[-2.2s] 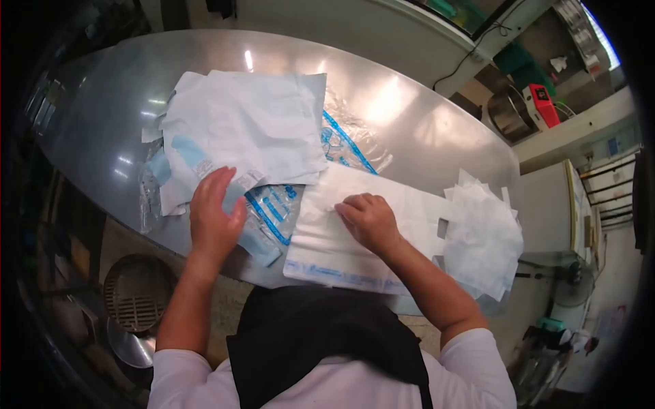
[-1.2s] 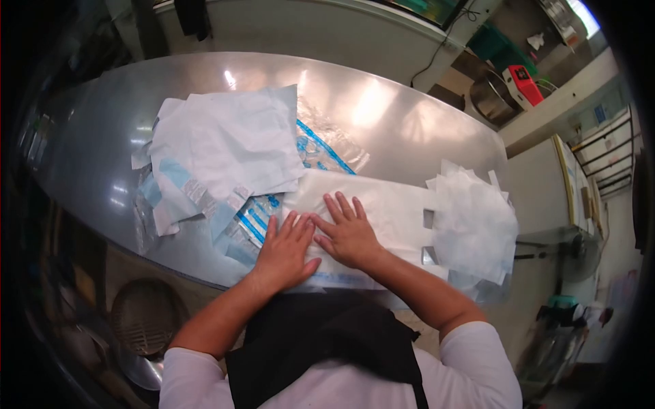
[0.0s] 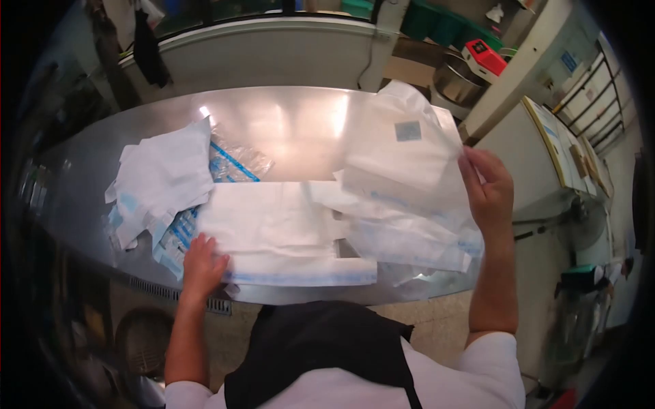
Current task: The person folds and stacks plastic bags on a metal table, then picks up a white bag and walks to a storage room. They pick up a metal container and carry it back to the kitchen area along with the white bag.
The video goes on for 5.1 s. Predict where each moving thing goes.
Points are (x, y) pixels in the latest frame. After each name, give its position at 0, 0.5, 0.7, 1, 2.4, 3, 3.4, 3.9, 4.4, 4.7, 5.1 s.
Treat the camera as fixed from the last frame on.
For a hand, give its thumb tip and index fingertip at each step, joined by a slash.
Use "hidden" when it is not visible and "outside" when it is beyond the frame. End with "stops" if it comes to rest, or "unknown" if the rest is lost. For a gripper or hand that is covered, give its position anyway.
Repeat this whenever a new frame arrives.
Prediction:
white plastic bag: (404, 158) (402, 205) (399, 205) (409, 206) stops
blue label backing strip: (166, 245) (166, 245) (166, 245) (167, 250) (180, 245) (183, 248) (184, 241) (158, 238) (161, 242) stops
left hand: (225, 258)/(212, 238) (229, 261)/(211, 240) (177, 248)/(170, 238) (158, 226)/(155, 218) (160, 235)/(164, 230) (160, 241)/(166, 233) (157, 242)/(165, 233) (144, 230)/(144, 219) (221, 258)/(216, 229) (223, 263)/(215, 232) (225, 276)/(209, 246)
right hand: (468, 156)/(468, 149) (424, 201)/(426, 189) (421, 174)/(422, 162) (284, 192)/(284, 182) (165, 226)/(165, 221) (169, 230)/(170, 227) (176, 221)/(180, 219) (221, 213)/(218, 210) (231, 226)/(221, 218) (237, 223)/(229, 209) (250, 240)/(246, 227)

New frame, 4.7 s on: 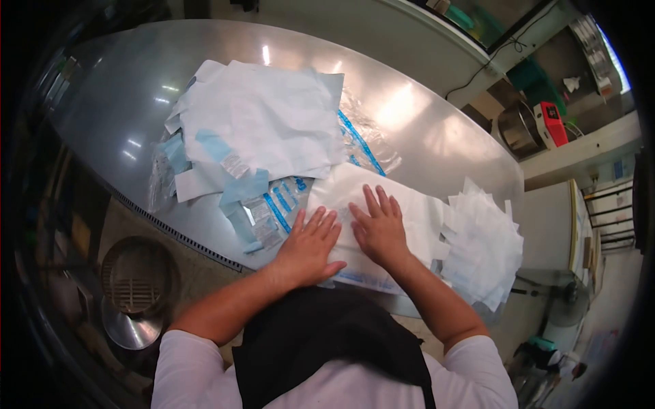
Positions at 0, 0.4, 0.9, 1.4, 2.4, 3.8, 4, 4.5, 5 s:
white plastic bag: (370, 227) (370, 227) (451, 260) (486, 232) (478, 246) stops
blue label backing strip: (239, 208) (239, 208) (239, 208) (239, 208) (239, 208) (287, 241) (287, 243) (287, 251) (286, 254)
left hand: (342, 262)/(338, 222) (340, 276)/(332, 239) (356, 254)/(339, 220) (354, 255)/(338, 227) (277, 210)/(274, 200) (292, 215)/(297, 207) (299, 227)/(303, 222) (298, 223)/(304, 222) (301, 228)/(303, 228)
right hand: (363, 219)/(358, 200) (372, 241)/(373, 227) (455, 260)/(458, 254) (507, 244)/(508, 242) (359, 224)/(357, 212) (317, 208)/(315, 202) (318, 205)/(316, 199) (314, 229)/(313, 217) (322, 227)/(320, 221)

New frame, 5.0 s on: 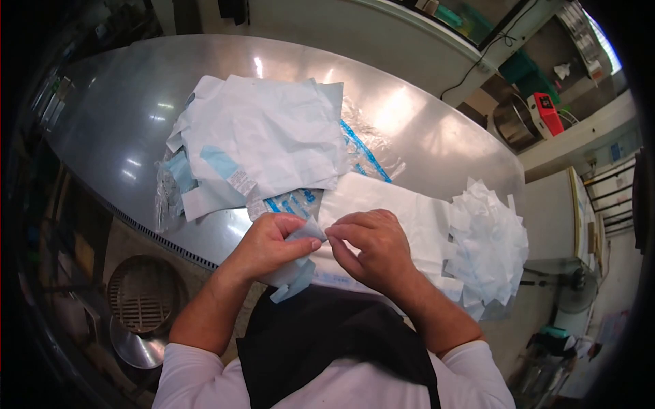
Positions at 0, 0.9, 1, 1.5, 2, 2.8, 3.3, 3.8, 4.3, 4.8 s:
blue label backing strip: (300, 266) (295, 265) (293, 265) (292, 264) (289, 272) (283, 276) (300, 249) (307, 240) (287, 260) (287, 256)
small printed sticker: hidden hidden hidden hidden hidden hidden (331, 231) (329, 231) (319, 235) (312, 239)
left hand: (317, 241)/(318, 241) (312, 247)/(311, 244) (308, 251)/(306, 247) (308, 247)/(316, 240) (321, 255)/(318, 247) (314, 260)/(312, 252) (317, 240)/(311, 232) (315, 234)/(311, 226) (317, 221)/(309, 227) (304, 214)/(299, 223)
right hand: (339, 239)/(336, 233) (343, 233)/(346, 232) (344, 234)/(346, 233) (343, 242)/(341, 231) (341, 249)/(335, 235) (345, 242)/(338, 237) (351, 235)/(354, 217) (342, 227)/(338, 229) (332, 238)/(333, 236) (328, 249)/(327, 248)

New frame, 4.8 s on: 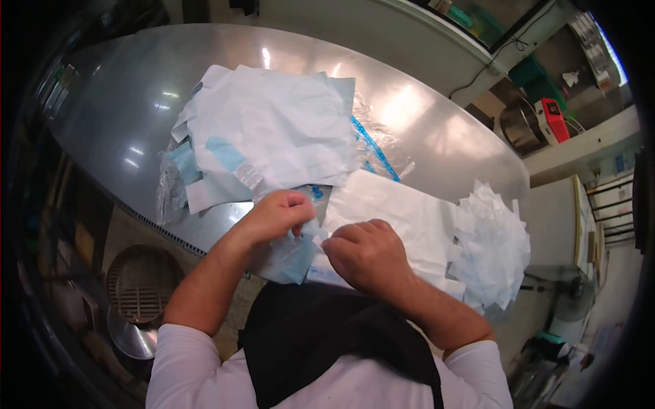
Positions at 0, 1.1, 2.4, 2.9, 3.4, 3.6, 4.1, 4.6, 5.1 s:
white plastic bag: (391, 225) (391, 225) (412, 246) (433, 253) (527, 256) (493, 244) stops
blue label backing strip: (293, 254) (276, 227) (276, 227) (276, 227) (276, 227) (276, 227) (284, 196) (215, 105) (231, 145)
small printed sticker: (321, 238) (352, 238) hidden hidden hidden hidden hidden hidden hidden
left hand: (313, 212)/(308, 220) (338, 242)/(354, 221) (370, 274)/(376, 235) (393, 265)/(387, 224) (365, 258)/(348, 230) (316, 258)/(301, 236) (274, 217)/(269, 204) (193, 112)/(190, 105) (210, 144)/(214, 131)
right hand: (337, 249)/(336, 248) (360, 238)/(354, 227) (403, 255)/(405, 249) (440, 255)/(442, 248) (551, 248)/(553, 241) (514, 253)/(516, 247) (524, 247)/(537, 239) (499, 256)/(511, 245) (477, 263)/(487, 251)

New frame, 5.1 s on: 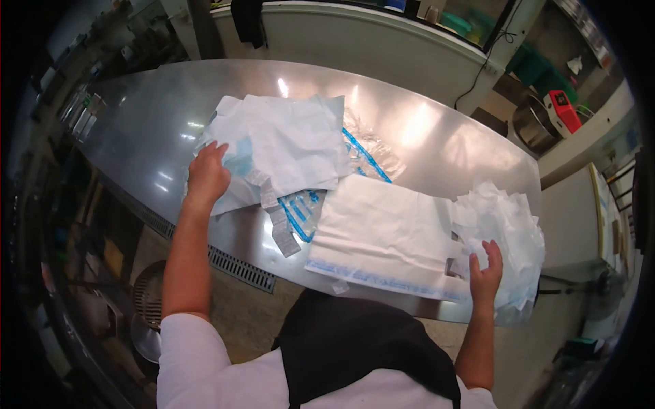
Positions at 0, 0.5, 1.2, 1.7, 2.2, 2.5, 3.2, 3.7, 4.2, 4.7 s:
blue label backing strip: (238, 158) (239, 175) stops
blue strip with printed labels: (254, 178) (254, 178) (254, 178) (255, 178) (260, 182) (262, 182) (269, 190) stops
small printed sticker: hidden hidden hidden hidden hidden hidden (280, 197) (357, 211) (356, 230) hidden
left hand: (220, 157)/(223, 147) (325, 248)/(318, 236) (263, 196)/(256, 205) (261, 176)/(260, 185) (263, 178)/(268, 181) (269, 182)/(273, 185) (277, 186)/(277, 195) (249, 178)/(251, 185) (346, 237)/(354, 213) (346, 242)/(350, 212)
right hand: (476, 256)/(486, 242) (474, 255)/(482, 242) (405, 238)/(408, 226) (304, 199)/(307, 194) (286, 192)/(288, 183) (287, 196)/(282, 182) (286, 204)/(286, 199) (367, 216)/(363, 212) (365, 225)/(361, 219) (387, 237)/(392, 224)

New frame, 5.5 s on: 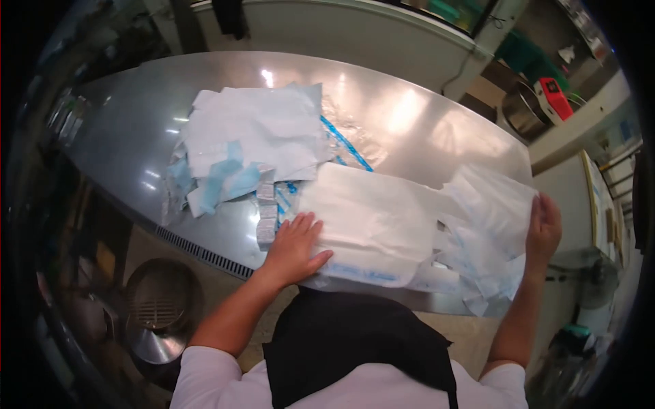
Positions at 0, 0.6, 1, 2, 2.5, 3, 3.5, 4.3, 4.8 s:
blue strip with printed labels: (249, 182) (258, 182) (281, 205) (272, 206) (276, 203) (255, 176) stops
small printed sticker: hidden hidden hidden (279, 194) (279, 194) (337, 208) (337, 228) hidden hidden
left hand: (328, 251)/(318, 221) (261, 160)/(254, 170) (273, 187)/(271, 183) (274, 191)/(275, 196) (272, 182)/(274, 191) (238, 169)/(232, 166) (334, 249)/(336, 212) (336, 261)/(326, 223) (337, 252)/(327, 218)
right hand: (538, 199)/(540, 193) (509, 207)/(514, 202) (359, 204)/(358, 195) (289, 204)/(286, 194) (286, 204)/(285, 201) (352, 212)/(344, 209) (345, 224)/(338, 215) (389, 241)/(390, 239) (415, 257)/(422, 256)

